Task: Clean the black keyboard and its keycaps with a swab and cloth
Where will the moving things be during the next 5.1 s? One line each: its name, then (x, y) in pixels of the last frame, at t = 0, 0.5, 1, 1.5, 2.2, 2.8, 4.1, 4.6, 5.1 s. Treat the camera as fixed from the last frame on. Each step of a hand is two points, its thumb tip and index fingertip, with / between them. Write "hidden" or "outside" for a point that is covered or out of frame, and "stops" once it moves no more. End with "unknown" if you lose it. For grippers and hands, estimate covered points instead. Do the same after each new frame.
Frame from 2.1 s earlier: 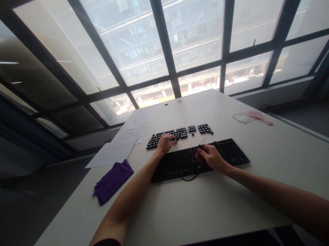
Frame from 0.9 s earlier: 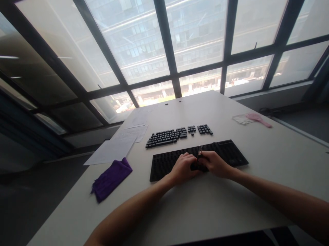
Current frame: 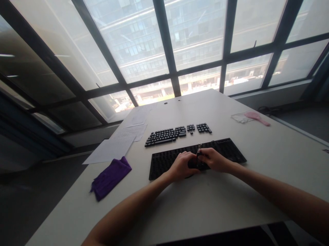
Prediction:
wire keycap puller: (198, 153) (197, 154) (199, 152) (201, 148) (200, 149) (201, 148) (202, 147) (202, 145) (200, 151)
black keycap: hidden hidden hidden (197, 160) (197, 156) (196, 158) (176, 138) (176, 137) hidden
left hand: (200, 174)/(197, 161) (200, 169)/(196, 165) (199, 168)/(198, 165) (199, 165)/(199, 161) (196, 164)/(196, 152) (197, 160)/(198, 159) (178, 140)/(178, 139) (177, 138)/(177, 137) (199, 159)/(201, 160)
right hand: (198, 157)/(200, 161) (198, 158)/(199, 163) (198, 157)/(200, 162) (199, 151)/(200, 157) (199, 152)/(199, 156) (198, 150)/(200, 157) (199, 147)/(200, 154) (200, 145)/(201, 152) (201, 157)/(203, 160)

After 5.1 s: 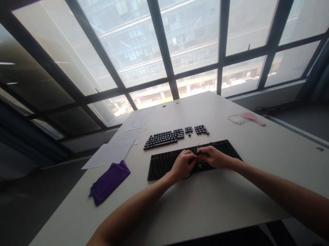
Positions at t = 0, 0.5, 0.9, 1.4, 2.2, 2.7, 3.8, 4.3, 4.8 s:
wire keycap puller: (198, 152) (202, 156) (204, 149) (201, 154) (203, 152) (200, 154) (203, 154) stops
left hand: (197, 160)/(199, 161) (197, 165)/(200, 164) (202, 166)/(200, 165) (204, 173)/(200, 164) (203, 171)/(200, 164) (203, 172)/(200, 165) (203, 170)/(202, 165) (201, 166)/(201, 162) (201, 166)/(201, 160)

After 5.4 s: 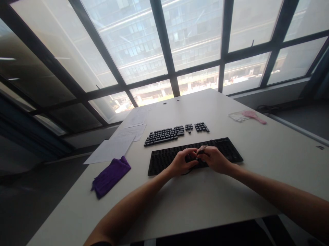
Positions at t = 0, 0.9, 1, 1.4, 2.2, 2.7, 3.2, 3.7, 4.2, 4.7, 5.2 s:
wire keycap puller: (202, 149) (203, 145) (203, 145) (203, 145) (203, 144) (205, 144) (203, 152) (207, 148) (208, 147) (204, 157) (205, 156)
black keycap: (196, 154) (183, 144) (178, 142) (181, 135) (179, 136) hidden hidden hidden hidden hidden hidden
left hand: (199, 164)/(198, 151) (186, 147)/(186, 142) (180, 145)/(181, 140) (181, 138)/(182, 136) (179, 138)/(181, 136) (191, 145)/(194, 146) (197, 155)/(202, 155) (208, 165)/(204, 161) (207, 168)/(206, 158) (208, 167)/(203, 163) (208, 168)/(203, 163)
right hand: (198, 156)/(197, 159) (199, 146)/(202, 150) (199, 146)/(202, 151) (199, 146)/(202, 151) (199, 146)/(202, 152) (203, 148)/(206, 151) (203, 159)/(208, 162) (205, 154)/(207, 158) (206, 153)/(207, 156) (203, 159)/(205, 164) (205, 159)/(206, 163)

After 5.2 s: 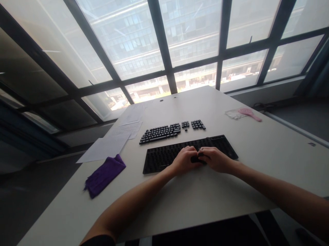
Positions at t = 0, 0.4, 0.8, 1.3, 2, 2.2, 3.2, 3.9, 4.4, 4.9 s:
wire keycap puller: (200, 154) (200, 156) (204, 149) (204, 146) (203, 150) (202, 152) (202, 157) (204, 150) (205, 148) (189, 163)
black keycap: hidden hidden hidden hidden hidden hidden hidden hidden (198, 152) (191, 159)
left hand: (203, 165)/(199, 161) (202, 163)/(198, 161) (203, 165)/(201, 158) (203, 162)/(202, 156) (202, 159)/(202, 158) (203, 160)/(200, 158) (204, 165)/(197, 160) (205, 165)/(196, 159) (200, 157)/(201, 153) (200, 166)/(199, 164)
right hand: (200, 156)/(201, 161) (198, 157)/(199, 162) (200, 153)/(205, 158) (201, 148)/(204, 154) (201, 153)/(206, 160) (200, 155)/(204, 160) (199, 158)/(198, 161) (199, 154)/(203, 159) (200, 151)/(199, 153) (197, 165)/(195, 169)

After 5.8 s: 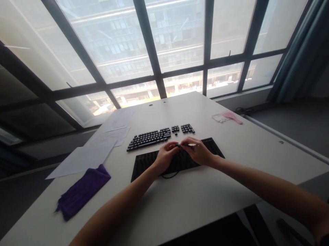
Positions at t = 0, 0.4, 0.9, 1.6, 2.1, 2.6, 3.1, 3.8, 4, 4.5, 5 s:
wire keycap puller: (187, 145) (191, 142) (192, 142) (194, 140) (194, 141) (198, 136) (196, 147) (195, 158) (199, 150) (200, 146) (201, 144)
black keycap: (178, 145) (179, 146) (179, 146) (169, 137) (169, 137) (169, 137) hidden hidden hidden hidden hidden
left hand: (180, 149)/(179, 144) (180, 149)/(179, 145) (179, 149)/(179, 144) (170, 137)/(170, 136) (170, 139)/(170, 136) (171, 138)/(171, 135) (193, 155)/(196, 156) (199, 162)/(195, 164) (199, 163)/(198, 161) (199, 161)/(199, 157) (197, 158)/(198, 154)
right hand: (184, 147)/(182, 147) (185, 143)/(184, 143) (188, 141)/(189, 142) (188, 140)/(190, 142) (188, 140)/(189, 143) (192, 136)/(192, 139) (195, 152)/(196, 155) (196, 160)/(196, 165) (197, 154)/(199, 158) (198, 150)/(200, 155) (198, 148)/(198, 149)

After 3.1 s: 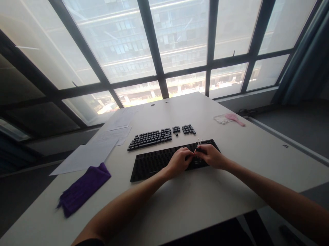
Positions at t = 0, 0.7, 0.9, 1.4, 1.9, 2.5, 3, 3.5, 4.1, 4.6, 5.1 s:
wire keycap puller: (197, 148) (196, 160) (199, 151) (201, 148) stops
black keycap: hidden hidden hidden (198, 158) (198, 154) (191, 152) (175, 136) stops
left hand: (193, 156)/(196, 158) (199, 164)/(195, 166) (200, 166)/(198, 163) (200, 164)/(199, 159) (197, 160)/(198, 156) (193, 154)/(193, 151) (176, 138)/(176, 137) stops
right hand: (195, 154)/(196, 157) (196, 162)/(196, 166) (197, 156)/(199, 160) (199, 151)/(200, 156) (198, 150)/(198, 151) (197, 152)/(198, 154) stops

